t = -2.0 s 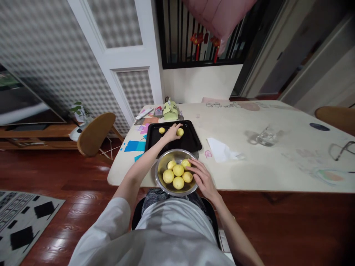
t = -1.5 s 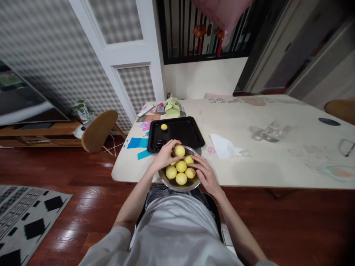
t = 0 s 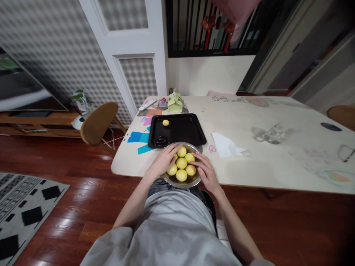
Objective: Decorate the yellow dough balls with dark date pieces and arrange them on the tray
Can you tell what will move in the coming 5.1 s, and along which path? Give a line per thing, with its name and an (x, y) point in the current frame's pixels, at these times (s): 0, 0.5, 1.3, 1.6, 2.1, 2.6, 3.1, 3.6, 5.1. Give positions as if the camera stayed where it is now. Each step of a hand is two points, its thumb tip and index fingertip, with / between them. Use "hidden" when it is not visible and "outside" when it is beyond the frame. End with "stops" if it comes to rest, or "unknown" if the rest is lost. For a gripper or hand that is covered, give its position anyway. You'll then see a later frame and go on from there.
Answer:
yellow dough ball: (166, 123) (166, 123) (167, 123) (174, 128) (188, 151) stops
left hand: (174, 157)/(184, 145) (172, 157)/(181, 147) (167, 127)/(172, 125) (173, 132)/(178, 126) (184, 155)/(191, 149) (159, 142)/(164, 137) (159, 140)/(163, 138) (160, 142)/(162, 140) (175, 159)/(178, 155)

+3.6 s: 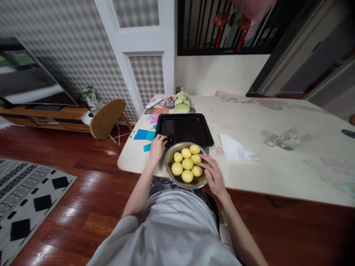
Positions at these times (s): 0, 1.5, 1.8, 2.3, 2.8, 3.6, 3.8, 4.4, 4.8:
dark date piece: hidden hidden hidden hidden hidden hidden (169, 139) (178, 150) (183, 161)
left hand: (165, 141)/(168, 139) (181, 159)/(184, 155) (181, 159)/(184, 157) (181, 159)/(184, 157) (167, 140)/(171, 138) (171, 139)/(175, 137) (169, 139)/(173, 137) (175, 152)/(177, 151) (182, 162)/(184, 163)

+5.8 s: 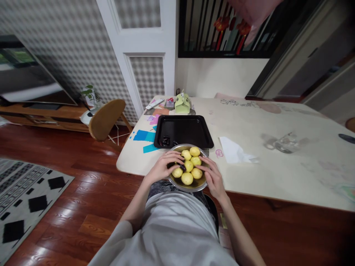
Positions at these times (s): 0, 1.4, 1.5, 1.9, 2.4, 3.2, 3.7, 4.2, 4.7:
left hand: (181, 166)/(184, 166) (183, 167)/(185, 166) (183, 167)/(185, 166) (180, 161)/(184, 159) (168, 139)/(171, 135) (167, 140)/(171, 141) stops

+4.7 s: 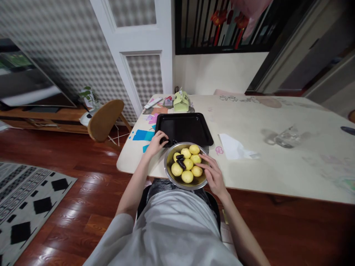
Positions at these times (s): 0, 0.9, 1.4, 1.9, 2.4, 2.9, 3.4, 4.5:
handful of dark date pieces: (164, 140) (167, 143) (177, 150) (184, 155) (174, 148) (174, 148) (184, 157) (187, 157)
left hand: (168, 141)/(168, 140) (174, 143)/(174, 143) (184, 152)/(184, 150) (192, 157)/(188, 157) (180, 147)/(180, 148) (175, 150)/(178, 146) (187, 158)/(191, 157) (175, 150)/(179, 150)

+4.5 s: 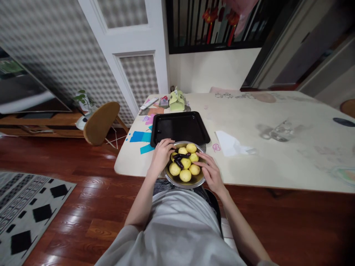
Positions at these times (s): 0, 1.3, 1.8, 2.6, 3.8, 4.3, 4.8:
dark date piece: hidden hidden (170, 140) (174, 145) (183, 161) stops
left hand: (173, 149)/(176, 150) (169, 140)/(174, 136) (170, 143)/(175, 140) (173, 146)/(178, 144) (181, 162)/(184, 161) (178, 160)/(183, 159) (159, 135)/(163, 133)

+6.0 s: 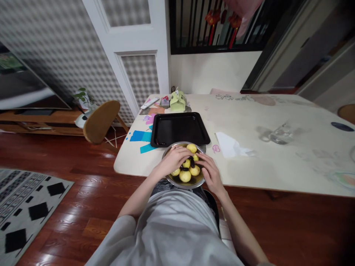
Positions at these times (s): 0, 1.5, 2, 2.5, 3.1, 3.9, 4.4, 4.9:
left hand: (189, 157)/(195, 157) (162, 145)/(166, 143) (162, 144)/(164, 141) (180, 157)/(181, 154) (187, 165)/(192, 165) (190, 170)/(190, 168) (197, 176)/(194, 174) (195, 177)/(195, 175)

